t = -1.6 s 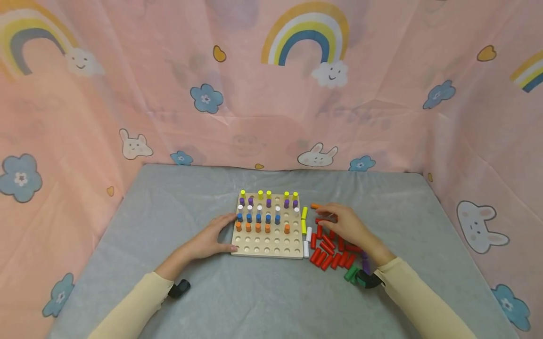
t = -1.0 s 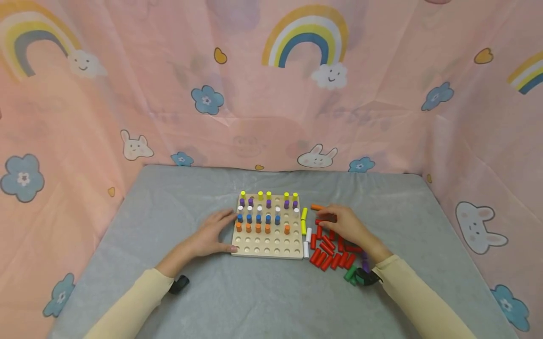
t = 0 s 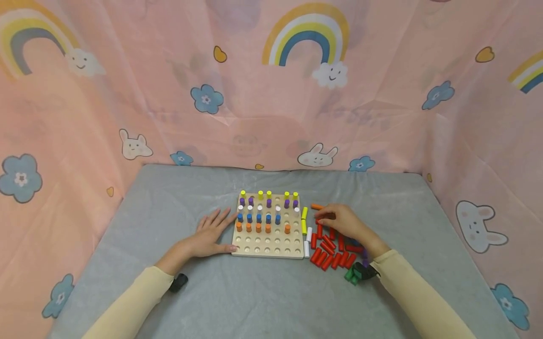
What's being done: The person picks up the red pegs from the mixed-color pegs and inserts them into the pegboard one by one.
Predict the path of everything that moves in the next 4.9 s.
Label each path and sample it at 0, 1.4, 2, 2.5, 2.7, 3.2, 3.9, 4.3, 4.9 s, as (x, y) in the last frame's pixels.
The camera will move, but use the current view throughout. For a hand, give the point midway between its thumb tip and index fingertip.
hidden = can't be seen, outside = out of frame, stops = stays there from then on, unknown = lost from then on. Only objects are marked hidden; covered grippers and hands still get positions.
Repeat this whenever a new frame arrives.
red wooden peg: (322, 221) (320, 216) (313, 216) (307, 217) (304, 218) (295, 219) (277, 220) (266, 223) (253, 229)
right hand: (324, 218) (323, 218) (316, 218) (311, 219) (308, 219) (300, 219) (282, 220) (272, 224) (259, 229)

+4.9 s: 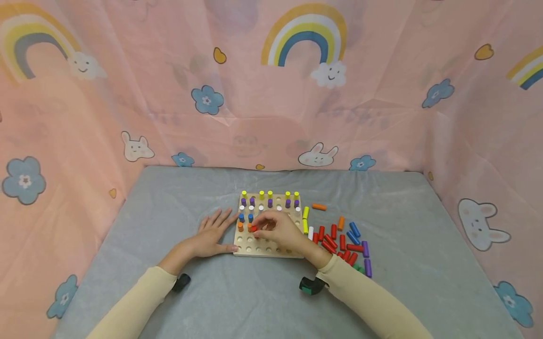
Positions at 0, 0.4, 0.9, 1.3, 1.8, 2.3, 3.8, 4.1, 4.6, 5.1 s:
red wooden peg: (254, 229) (249, 231) (242, 232) (241, 232) stops
right hand: (260, 229) (255, 231) (249, 232) (247, 232) (245, 232) (245, 234) (247, 231) (253, 229) (260, 229) (273, 223)

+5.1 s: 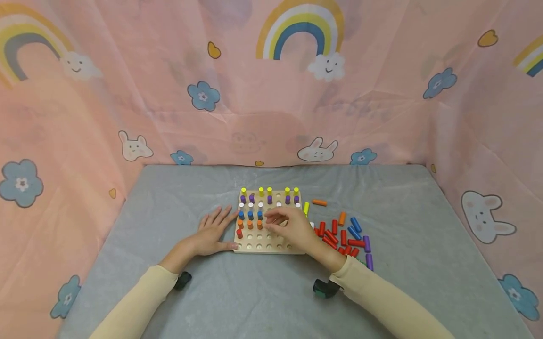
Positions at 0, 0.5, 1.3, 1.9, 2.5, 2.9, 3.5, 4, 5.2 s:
red wooden peg: (322, 228) (322, 228) (322, 228) (322, 228) (322, 228) (322, 228) (321, 230) (320, 228) (320, 215)
right hand: (272, 221) (284, 213) (313, 203) (329, 210) (329, 216) (326, 221) (325, 221) (324, 222) (323, 216)

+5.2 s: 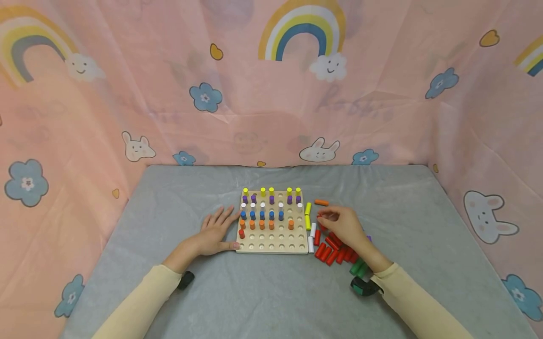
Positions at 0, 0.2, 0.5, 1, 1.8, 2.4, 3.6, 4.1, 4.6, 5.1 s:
red wooden peg: (322, 215) (319, 214) (316, 213) (310, 213) (298, 212) (288, 214) (266, 221) (260, 223) (254, 226) (252, 230)
right hand: (325, 216) (323, 215) (320, 213) (315, 214) (302, 211) (292, 215) (271, 221) (265, 223) (261, 225) (258, 228)

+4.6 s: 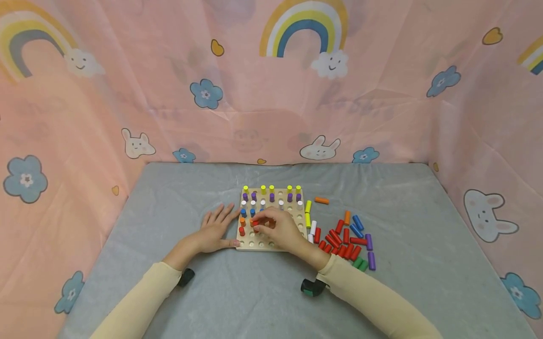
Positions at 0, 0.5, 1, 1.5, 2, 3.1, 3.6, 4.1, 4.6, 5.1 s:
right hand: (261, 223) (258, 226) (258, 227) (257, 228) (257, 229) (268, 223) (295, 213) (311, 210) (326, 209) (340, 209)

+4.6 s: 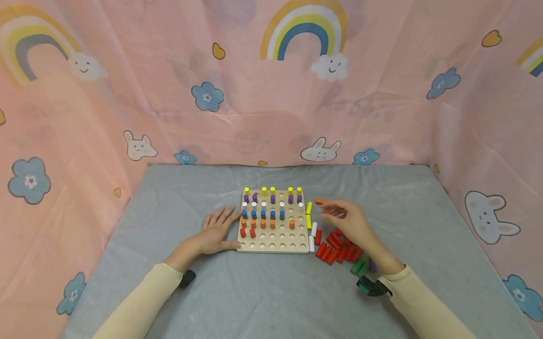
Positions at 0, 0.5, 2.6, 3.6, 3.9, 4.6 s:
red wooden peg: (340, 228) (340, 228) (338, 223) (326, 222) stops
right hand: (327, 211) (341, 210) (336, 220) (330, 222) stops

